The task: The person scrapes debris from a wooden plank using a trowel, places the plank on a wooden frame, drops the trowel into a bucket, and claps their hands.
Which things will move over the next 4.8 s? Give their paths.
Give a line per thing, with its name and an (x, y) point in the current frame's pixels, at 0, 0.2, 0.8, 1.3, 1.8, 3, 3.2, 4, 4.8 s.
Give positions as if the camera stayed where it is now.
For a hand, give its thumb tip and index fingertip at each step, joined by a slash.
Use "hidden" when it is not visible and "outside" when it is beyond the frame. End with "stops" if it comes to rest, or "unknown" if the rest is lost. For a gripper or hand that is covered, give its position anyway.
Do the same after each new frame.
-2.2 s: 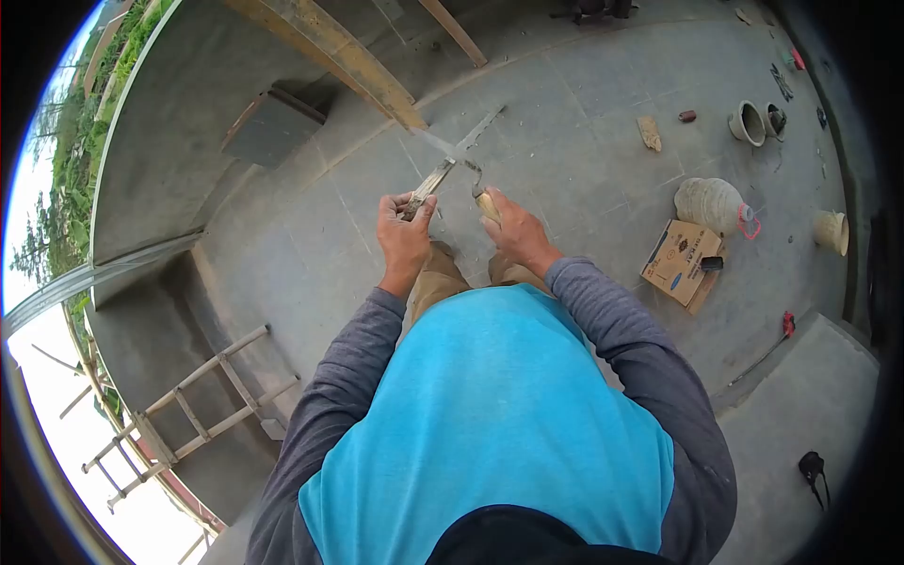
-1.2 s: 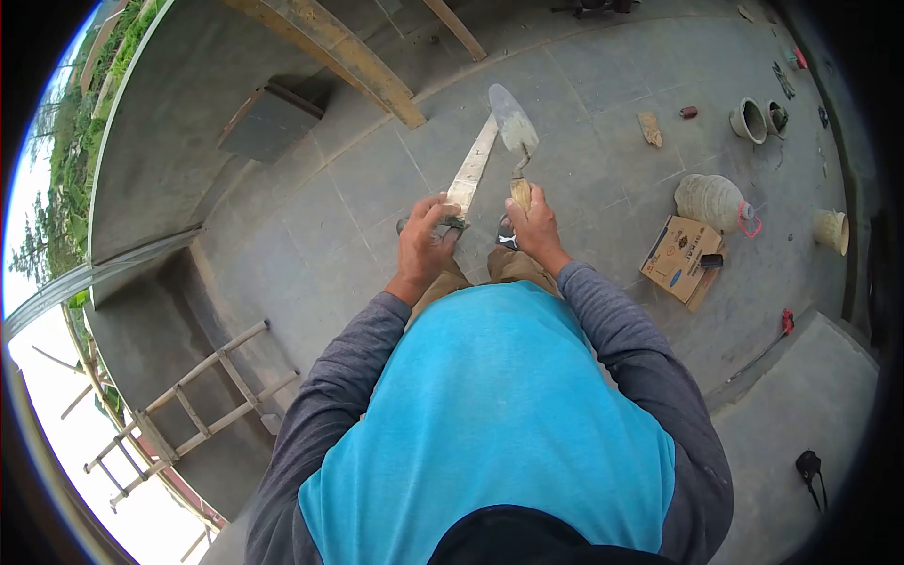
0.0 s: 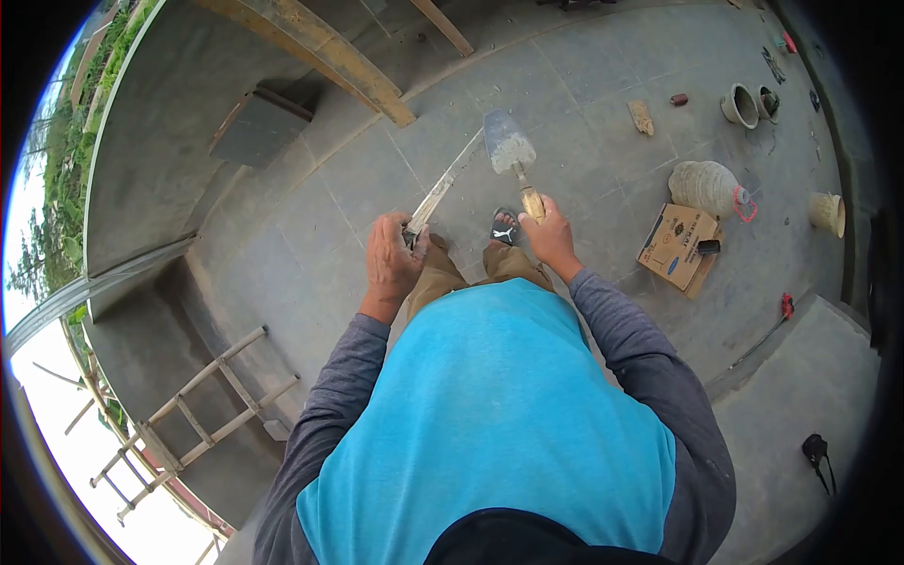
narrow wooden plank: (451, 177) (444, 175) (426, 187) (428, 187) (423, 182) (430, 158) stops
wooden-handled trowel: (514, 158) (492, 153) (458, 171) (462, 172) (459, 171) (465, 128) (448, 140) (445, 155) (436, 157)
left hand: (425, 228)/(408, 218) (421, 219)/(404, 212) (415, 210)/(398, 207) (419, 214)/(403, 209) (409, 205)/(395, 201) (402, 185)/(387, 185) (403, 183)/(388, 183) (405, 171)/(391, 170) (405, 168)/(390, 169)
right hand: (521, 214)/(536, 195) (511, 204)/(525, 179) (497, 218)/(496, 185) (499, 215)/(499, 193) (499, 212)/(497, 191) (483, 198)/(493, 158) (478, 201)/(482, 159) (482, 217)/(466, 172) (471, 221)/(455, 175)

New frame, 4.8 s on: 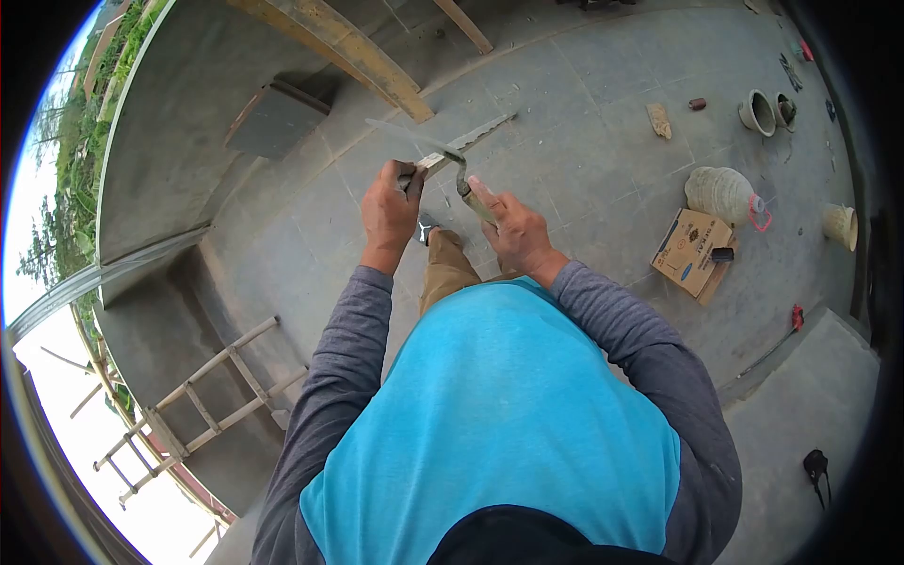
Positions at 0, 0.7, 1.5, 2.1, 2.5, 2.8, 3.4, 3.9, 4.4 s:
narrow wooden plank: (446, 155) (447, 157) (446, 159) (437, 175) (443, 169) (427, 188) (441, 170) (445, 165) (430, 174)
wooden-handled trowel: (455, 157) (456, 153) (455, 159) (445, 158) (461, 143) (448, 166) (476, 145) (476, 144) (459, 163)
left hand: (423, 167)/(409, 167) (422, 171)/(407, 171) (423, 174)/(408, 175) (420, 188)/(406, 187) (419, 196)/(406, 195) (422, 200)/(411, 198) (424, 190)/(413, 189) stops
right hand: (488, 222)/(474, 176) (485, 218)/(475, 170) (489, 222)/(472, 176) (475, 223)/(473, 175) (476, 216)/(483, 168) (476, 219)/(473, 185) (488, 195)/(494, 169) (489, 189)/(491, 171) (489, 199)/(484, 183)

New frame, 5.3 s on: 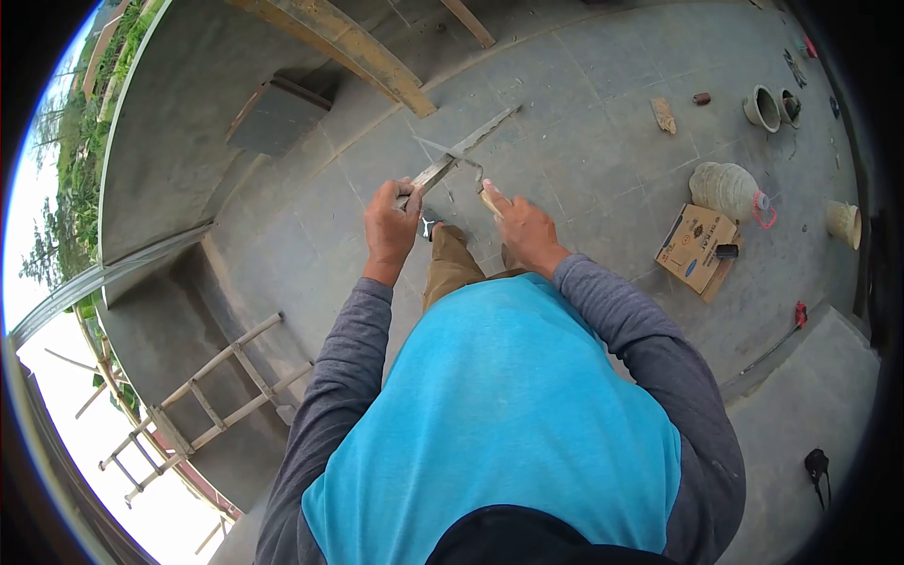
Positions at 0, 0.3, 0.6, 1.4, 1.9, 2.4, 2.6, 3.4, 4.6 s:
wooden-handled trowel: (469, 162) (502, 145) (490, 147) (501, 136) (501, 140) (487, 150) (484, 150) (479, 161) (492, 149)
right hand: (505, 215)/(486, 182) (511, 199)/(517, 162) (511, 194)/(516, 161) (511, 187)/(521, 157) (509, 188)/(520, 156) (501, 203)/(507, 180) (498, 206)/(507, 183) (501, 220)/(499, 182) (504, 194)/(513, 169)

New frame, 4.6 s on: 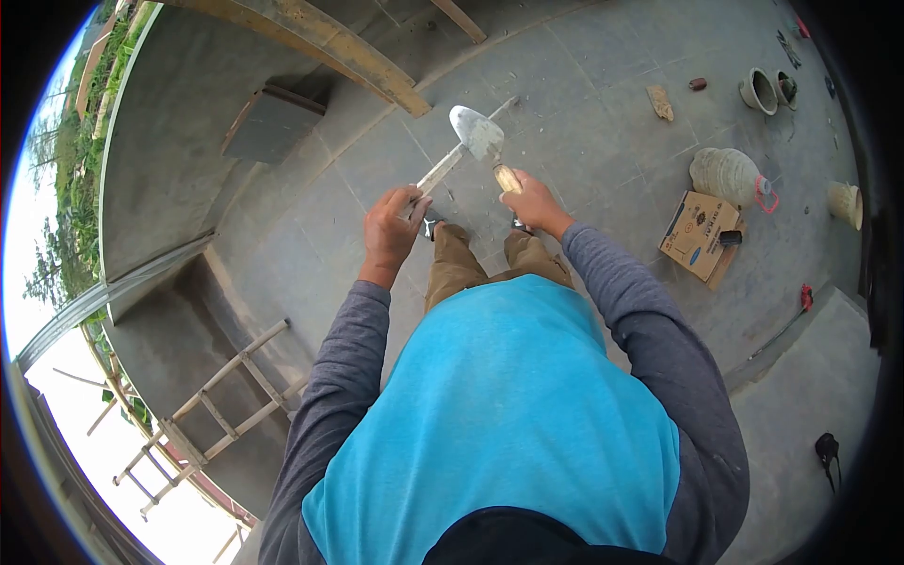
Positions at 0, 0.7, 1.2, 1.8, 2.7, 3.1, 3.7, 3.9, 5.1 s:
narrow wooden plank: (451, 160) (448, 163) (432, 173) (424, 188) (419, 194) (417, 193) (422, 191) (424, 190) (410, 177)
wooden-handled trowel: (489, 147) (504, 139) (552, 124) (499, 135) (461, 169) (458, 171) (451, 195) (441, 191) (445, 189)
left hand: (428, 197)/(418, 189) (427, 201)/(418, 196) (393, 201)/(382, 199) (389, 224)/(378, 220) (385, 224)/(375, 221) (382, 222)/(371, 218) (378, 220)/(369, 219) (374, 223)/(364, 222) (326, 203)/(323, 199)
right hand: (504, 192)/(511, 167) (500, 193)/(509, 174) (526, 167)/(545, 157) (499, 189)/(515, 163) (490, 214)/(492, 176) (490, 225)/(488, 188) (507, 234)/(475, 213) (498, 225)/(463, 204) (480, 235)/(464, 202)

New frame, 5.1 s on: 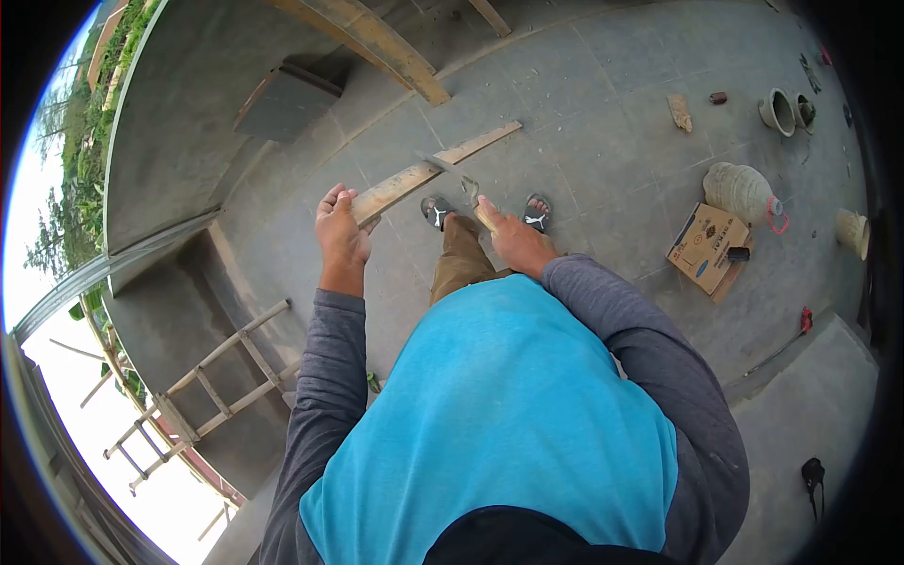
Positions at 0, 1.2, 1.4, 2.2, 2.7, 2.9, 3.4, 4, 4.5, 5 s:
narrow wooden plank: (432, 167) (444, 169) (443, 171) (449, 167) (453, 166) (453, 168) (451, 170) (449, 172) (452, 170) hidden
wooden-handled trowel: (465, 181) (488, 156) (512, 148) (502, 146) (501, 160) (514, 150) (502, 161) stops
left hand: (343, 187)/(341, 182) (353, 207)/(352, 203) (381, 202)/(361, 191) (400, 210)/(388, 195) stops
right hand: (497, 230)/(483, 196) (506, 192)/(502, 167) (517, 185)/(527, 167) (514, 195)/(528, 179) (512, 204)/(521, 193) (510, 199)/(522, 194) (505, 205)/(517, 198) (515, 200)/(526, 188) stops

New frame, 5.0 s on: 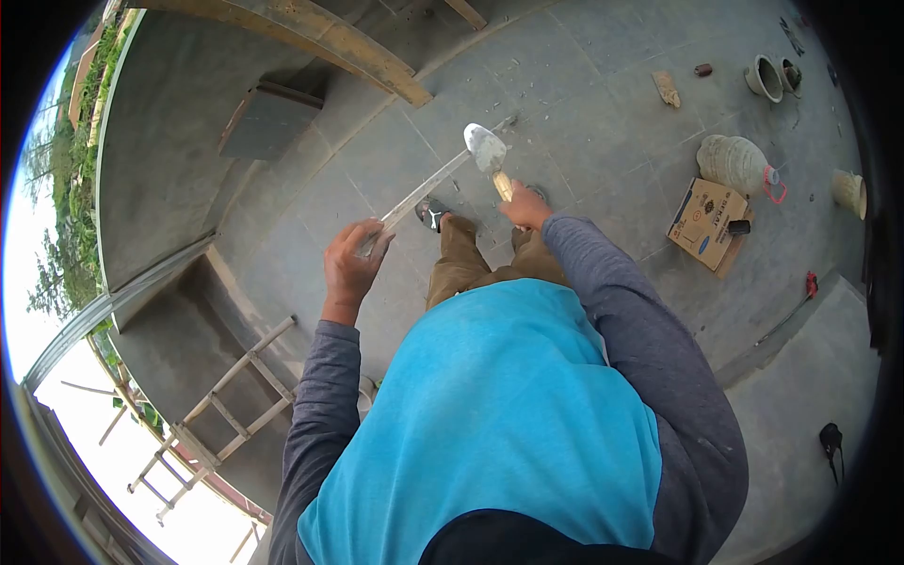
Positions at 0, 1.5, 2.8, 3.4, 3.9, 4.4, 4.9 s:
wooden-handled trowel: (492, 158) (506, 142) (483, 201) (475, 188) (486, 180) (492, 149) (494, 132)
right hand: (503, 202)/(512, 185) (499, 188)/(517, 168) (529, 234)/(525, 208) (509, 235)/(509, 206) (510, 219)/(516, 195) (498, 177)/(506, 176) (491, 165)/(503, 162)

